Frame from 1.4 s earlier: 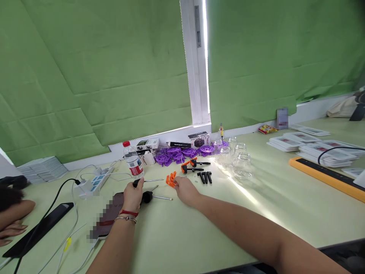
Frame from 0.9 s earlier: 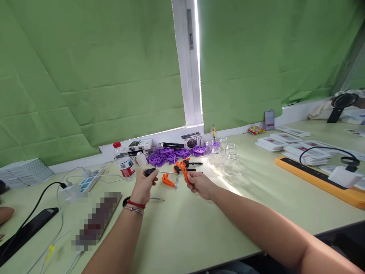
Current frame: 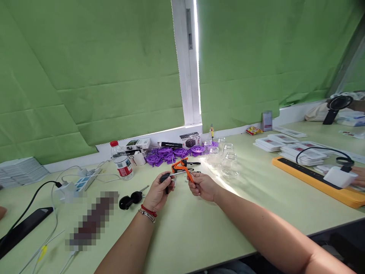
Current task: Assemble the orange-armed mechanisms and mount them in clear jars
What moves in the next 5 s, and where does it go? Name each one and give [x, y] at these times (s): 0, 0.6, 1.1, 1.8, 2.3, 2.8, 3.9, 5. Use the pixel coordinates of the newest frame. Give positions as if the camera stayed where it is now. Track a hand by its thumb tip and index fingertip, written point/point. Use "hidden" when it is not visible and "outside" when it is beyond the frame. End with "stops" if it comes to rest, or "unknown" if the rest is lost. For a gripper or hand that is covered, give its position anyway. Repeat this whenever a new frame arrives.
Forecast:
black round mechanism with metal rod: [165, 180] [173, 185] [174, 189] [158, 179] [158, 180] [159, 180] [185, 195] [171, 182]
orange plastic arm: [185, 169] [180, 180] [180, 183] [162, 173] [162, 173] [164, 174] [184, 189] [175, 175]
left hand: [173, 178]/[171, 173] [182, 189]/[179, 177] [174, 178]/[179, 178] [156, 172]/[158, 173] [157, 172]/[159, 173] [157, 173]/[160, 174] [183, 180]/[187, 188] [167, 176]/[170, 174]
right hand: [189, 178]/[190, 179] [186, 182]/[187, 184] [185, 184]/[187, 187] [185, 189]/[175, 186] [186, 195]/[174, 192] [184, 201]/[182, 204] [186, 180]/[184, 179] [180, 194]/[177, 187]

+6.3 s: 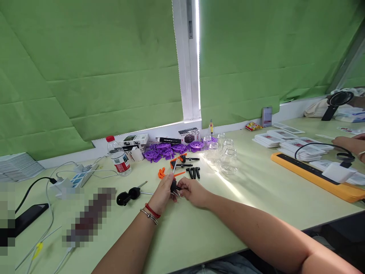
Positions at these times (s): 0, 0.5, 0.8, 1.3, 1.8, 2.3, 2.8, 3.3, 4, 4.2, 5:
black round mechanism with metal rod: [173, 185] [168, 182] [166, 181] [164, 179] [163, 178] [163, 179] [164, 179] [165, 180] stops
orange plastic arm: [178, 174] [171, 174] [169, 173] [166, 172] [166, 171] [167, 171] [167, 171] [169, 172] stops
black plastic handle piece: [198, 173] [198, 173] [200, 168] [196, 165] [185, 181] [185, 184] [185, 185] [184, 186] stops
left hand: [174, 173]/[177, 181] [178, 175]/[174, 179] [176, 174]/[172, 178] [172, 173]/[169, 177] [172, 172]/[169, 176] [173, 173]/[170, 176] [174, 173]/[170, 177] [175, 174]/[170, 178] [175, 174]/[171, 178] [177, 176]/[170, 178] [178, 186]/[170, 178]
right hand: [181, 193]/[178, 192] [195, 168]/[197, 169] [201, 173]/[201, 170] [197, 169]/[194, 167] [188, 183]/[186, 183] [187, 187]/[186, 185] [186, 189]/[186, 186] [185, 188]/[185, 186] [183, 191]/[185, 189] stops

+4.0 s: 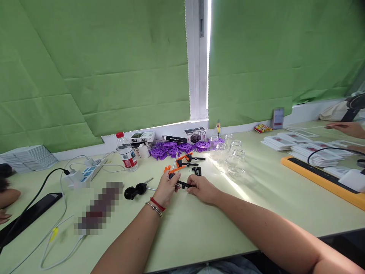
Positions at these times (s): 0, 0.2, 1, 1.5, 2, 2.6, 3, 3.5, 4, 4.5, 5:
black round mechanism with metal rod: [172, 177] [172, 177] [173, 178] [174, 177] [176, 172] [177, 171] [181, 172] [182, 173] [182, 176] [183, 178] [182, 180]
left hand: [182, 172]/[177, 175] [183, 174]/[176, 175] [184, 184]/[177, 176] [185, 177]/[179, 172] [180, 173]/[181, 167] [191, 193]/[179, 162] [192, 197]/[183, 163] [194, 199]/[184, 167] [194, 196]/[185, 173] [199, 205]/[185, 177] [197, 199]/[183, 182]
right hand: [189, 189]/[190, 187] [189, 190]/[190, 188] [189, 189]/[188, 188] [189, 189]/[188, 188] [183, 189]/[184, 189] [184, 185]/[183, 188] [183, 186]/[185, 188] [185, 185]/[184, 190] [183, 188]/[186, 193] [184, 189]/[190, 196] [185, 186]/[185, 196]

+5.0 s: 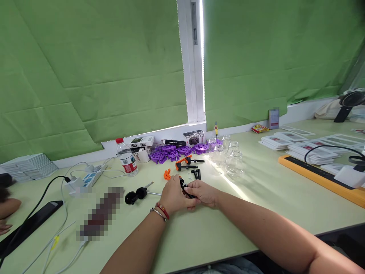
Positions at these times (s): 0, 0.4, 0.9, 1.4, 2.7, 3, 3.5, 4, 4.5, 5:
black round mechanism with metal rod: [182, 183] [182, 183] [183, 183] [184, 184] [179, 195] stops
black plastic handle piece: [187, 192] [187, 192] [188, 194] [189, 194] [176, 185] [177, 184] [178, 185] [180, 186] stops
left hand: [197, 201]/[183, 185] [198, 201]/[183, 185] [202, 209]/[185, 180] [200, 203]/[186, 174] [176, 173]/[184, 188] [176, 173]/[185, 188] [177, 174]/[185, 189] [178, 174]/[188, 189] stops
right hand: [185, 189]/[185, 199] [184, 189]/[186, 199] [183, 192]/[188, 197] [184, 191]/[188, 197] [192, 179]/[190, 179] [191, 178]/[190, 180] [183, 179]/[182, 182] [182, 185]/[182, 187] [182, 186]/[182, 188] [183, 185]/[183, 190]

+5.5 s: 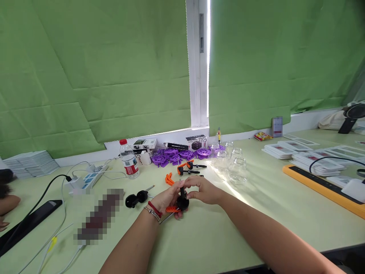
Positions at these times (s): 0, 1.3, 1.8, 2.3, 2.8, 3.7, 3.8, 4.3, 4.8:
black round mechanism with metal rod: [182, 203] [182, 203] [179, 180] [190, 160] [191, 163] [191, 165] stops
orange plastic arm: [172, 209] [172, 210] [182, 167] [188, 158] [190, 160] [188, 163] [188, 163] [189, 165] [191, 163]
black plastic handle piece: [182, 193] [181, 191] [187, 191] [198, 162] [200, 165] [200, 165] [200, 165] [201, 166] [207, 168]
left hand: [182, 180]/[190, 197] [181, 179]/[187, 196] [193, 198]/[181, 173] [176, 177]/[162, 163] [165, 177]/[154, 167] [174, 187]/[176, 178] [170, 186]/[173, 180] [151, 191]/[151, 190] [150, 186]/[153, 187]
right hand: [185, 198]/[184, 193] [186, 198]/[194, 193] [185, 185]/[184, 200] [200, 165]/[198, 167] [204, 163]/[202, 165] [208, 169]/[205, 169] [208, 169]/[205, 169] [207, 170]/[202, 166] [195, 171]/[189, 162]

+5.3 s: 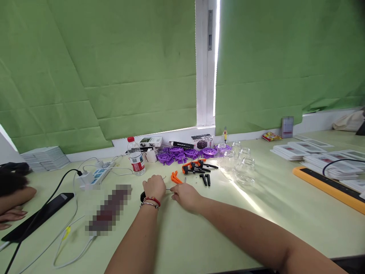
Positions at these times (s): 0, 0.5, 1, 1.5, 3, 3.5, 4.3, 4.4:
black round mechanism with metal rod: hidden [144, 189] [150, 181] [156, 171] hidden [175, 173] [185, 179] [186, 181]
orange plastic arm: [176, 178] [176, 178] [176, 178] [176, 178] [189, 163] [201, 163] [194, 175] [194, 175]
left hand: [160, 181]/[161, 183] [164, 174]/[164, 177] [171, 175]/[173, 174] [175, 173]/[172, 167] unknown
right hand: [175, 197]/[174, 198] [175, 197]/[176, 196] [176, 181]/[175, 177] [185, 172]/[185, 178] [192, 169]/[194, 174] [202, 173]/[204, 178] [199, 181]/[203, 186] [199, 183]/[203, 187]

